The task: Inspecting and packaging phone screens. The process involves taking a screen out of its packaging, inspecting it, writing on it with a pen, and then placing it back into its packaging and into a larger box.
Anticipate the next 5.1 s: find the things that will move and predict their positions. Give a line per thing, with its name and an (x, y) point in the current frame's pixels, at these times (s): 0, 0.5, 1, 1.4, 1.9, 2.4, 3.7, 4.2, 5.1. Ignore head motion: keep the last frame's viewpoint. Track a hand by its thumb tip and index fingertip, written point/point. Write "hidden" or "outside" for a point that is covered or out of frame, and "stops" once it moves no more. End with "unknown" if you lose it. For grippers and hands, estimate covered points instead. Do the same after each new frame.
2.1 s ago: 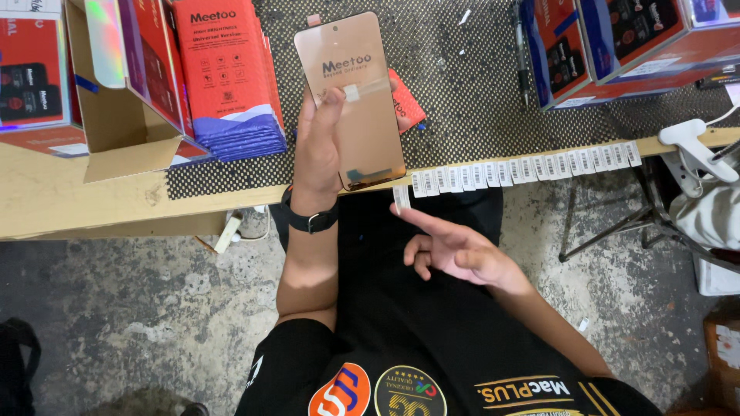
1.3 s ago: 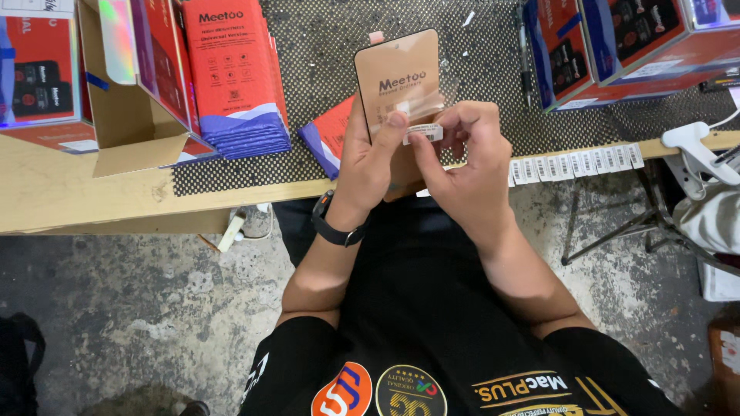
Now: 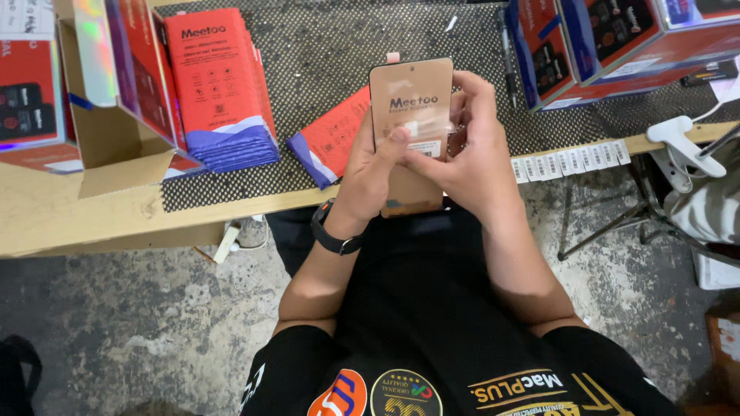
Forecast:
copper-backed phone screen: (413, 136) (358, 114) (341, 116) (341, 121) (388, 141) (398, 148) (400, 151) (400, 151) (358, 122)
white barcode sticker: (424, 149) (374, 126) (358, 128) (354, 132) (397, 156) (408, 164) (413, 166) (414, 165) (375, 133)
clear and black pen: (508, 65) (508, 65) (454, 47) (500, 49) (507, 176) (526, 189) (529, 193) (530, 194) (487, 57)
left hand: (404, 135)/(407, 96) (347, 111)/(341, 67) (330, 115)/(346, 82) (327, 116)/(343, 81) (375, 141)/(380, 105) (395, 151)/(400, 107) (398, 160)/(401, 109) (397, 156)/(401, 110) (349, 126)/(362, 90)
right hand: (400, 154)/(450, 82) (462, 118)/(495, 83) (464, 102)/(476, 84) (468, 106)/(470, 100) (416, 181)/(439, 176) (427, 183)/(450, 182) (431, 184)/(449, 185) (431, 185)/(449, 185) (476, 108)/(511, 60)

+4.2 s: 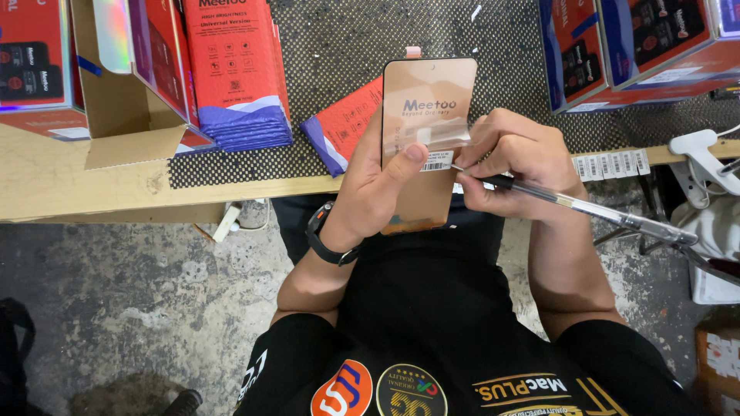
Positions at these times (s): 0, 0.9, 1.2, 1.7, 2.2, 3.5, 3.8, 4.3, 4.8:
copper-backed phone screen: (423, 144) (380, 110) (364, 103) (367, 101) (383, 88) (581, 80) (570, 81) (529, 125) (474, 214)
white barcode sticker: (436, 161) (396, 123) (381, 116) (382, 113) (398, 98) hidden hidden hidden hidden
clear and black pen: (575, 203) (536, 61) stops
red Meetoo sleeve: (354, 125) (354, 125) (354, 125) (354, 125) (354, 125) (398, 133) (412, 137) (414, 133) (413, 147)
left hand: (420, 150)/(428, 101) (372, 114)/(386, 76) (351, 119)/(368, 79) (383, 149)/(369, 80) (377, 117)/(387, 69) (435, 180)/(435, 90) (449, 185)/(453, 93) (461, 176)/(454, 87) (463, 192)/(445, 147)
right hand: (451, 182)/(470, 183) (499, 105)/(540, 58) (490, 127)/(507, 99) (485, 142)/(491, 116) (420, 188)/(421, 169) (522, 136)/(562, 102) (507, 138)/(550, 100) (514, 155)/(517, 135) (465, 203)/(471, 191)

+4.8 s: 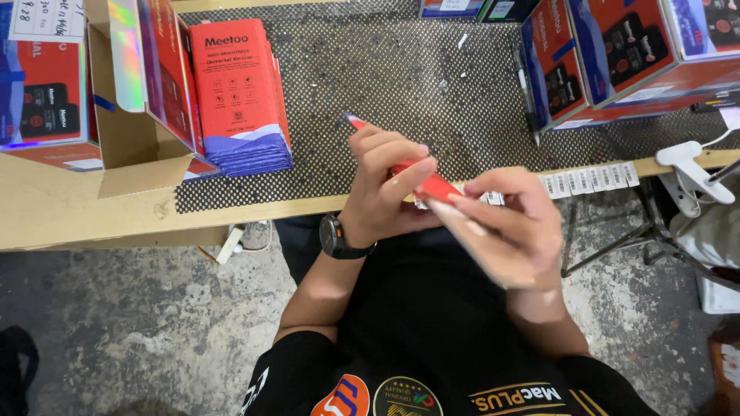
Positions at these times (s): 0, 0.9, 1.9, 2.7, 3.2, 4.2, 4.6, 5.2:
red Meetoo sleeve: (407, 171) (421, 186) (490, 82) (478, 76) (479, 19) stops
red Meetoo sleeve: (235, 86) (235, 86) (235, 86) (235, 86) (259, 124) (393, 132) (395, 136) (373, 110)
copper-backed phone screen: hidden hidden hidden hidden hidden hidden (483, 137) (517, 106)
left hand: (457, 210)/(437, 170) (462, 232)/(406, 173) (492, 190)/(484, 118) (318, 185)/(307, 156) (263, 178)/(243, 172) (385, 168)/(358, 112) (385, 178)/(360, 120) (392, 163)/(357, 138)
right hand: (460, 221)/(464, 209) (449, 255)/(460, 203) (484, 142)/(506, 113) (481, 158)/(486, 127) (482, 144)/(486, 120) (460, 151)/(446, 140) (484, 157)/(470, 159) (561, 144)/(554, 121)

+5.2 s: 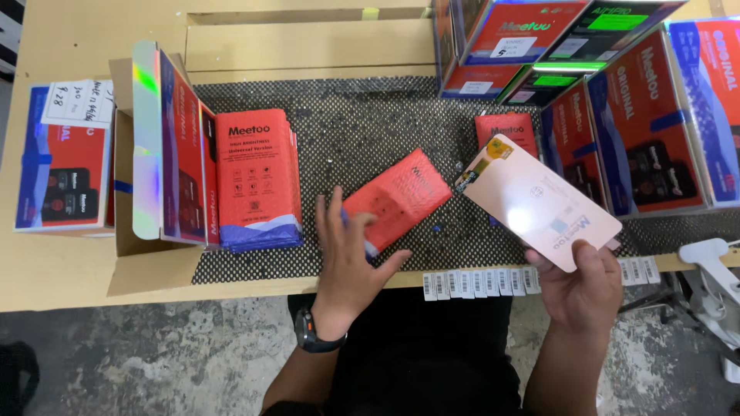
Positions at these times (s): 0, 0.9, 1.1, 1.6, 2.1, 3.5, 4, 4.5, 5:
red Meetoo sleeve: (391, 203) (408, 189) (415, 195) (387, 223) stops
copper-backed phone screen: (539, 202) (552, 212) (548, 224) (521, 234) (426, 156) (427, 177) (433, 175) (429, 172) (412, 170)
left hand: (407, 258)/(372, 229) (398, 250)/(393, 229) (411, 258)/(406, 236) (442, 280)/(464, 232) (430, 295)/(416, 181) (442, 310)/(427, 222) (432, 322)/(407, 199) (426, 295)/(403, 184) (405, 287)/(385, 182)
right hand: (585, 253)/(577, 221) (606, 261)/(587, 229) (614, 249)/(586, 236) (652, 211)/(587, 174) (488, 290)/(449, 249) (468, 292)/(456, 290) (457, 289)/(452, 285) (437, 286)/(444, 278) (467, 286)/(470, 295)

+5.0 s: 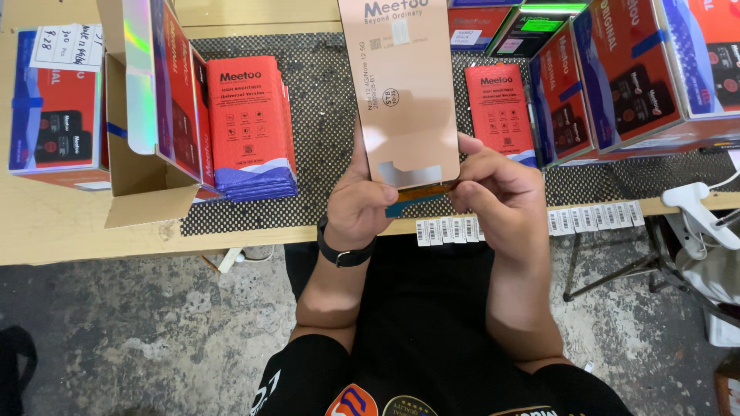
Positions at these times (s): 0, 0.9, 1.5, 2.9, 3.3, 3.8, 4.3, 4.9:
copper-backed phone screen: (401, 79) (402, 82) (420, 88) (423, 95) (422, 98) (439, 107) (392, 81) (425, 89)
left hand: (397, 205)/(375, 102) (434, 212)/(393, 115) (428, 227)/(394, 108) (430, 206)/(392, 113) (436, 204)/(399, 114) (463, 216)/(438, 132) (419, 174)/(385, 105) (438, 181)/(408, 115)
right hand: (457, 191)/(459, 202) (460, 200)/(465, 193) (458, 192)/(471, 184) (464, 208)/(477, 198) (471, 197)/(479, 192) (479, 186)/(504, 179) (439, 205)/(489, 149) (453, 197)/(522, 153)

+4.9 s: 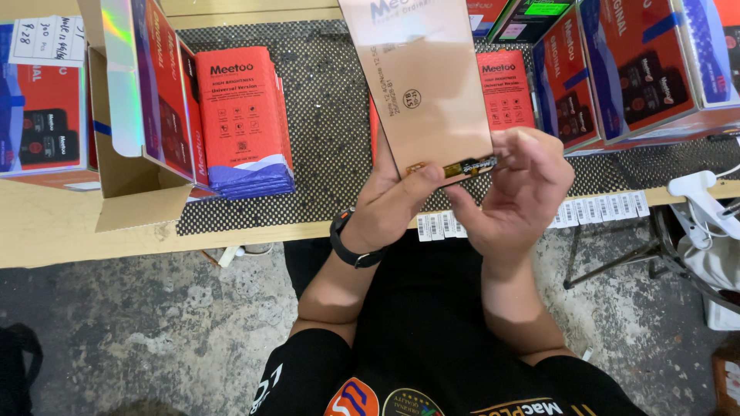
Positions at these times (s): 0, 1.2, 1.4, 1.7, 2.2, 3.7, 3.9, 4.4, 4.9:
copper-backed phone screen: (422, 79) (451, 92) (459, 98) (504, 124) (520, 163) (449, 113) (443, 103) (468, 103) (469, 107)
left hand: (437, 176)/(405, 107) (416, 201)/(421, 112) (418, 206)/(429, 121) (435, 227)/(467, 159) (443, 237)/(487, 201) (401, 190)/(433, 110) (404, 183)/(431, 102) (449, 235)/(441, 91) (451, 212)/(450, 101)
right hand: (454, 193)/(526, 147) (496, 212)/(499, 200) (497, 212)/(502, 207) (528, 191)/(537, 188) (629, 125)/(633, 119) (494, 149)/(521, 71) (420, 202)/(489, 86) (440, 189)/(502, 84) (445, 194)/(503, 86)

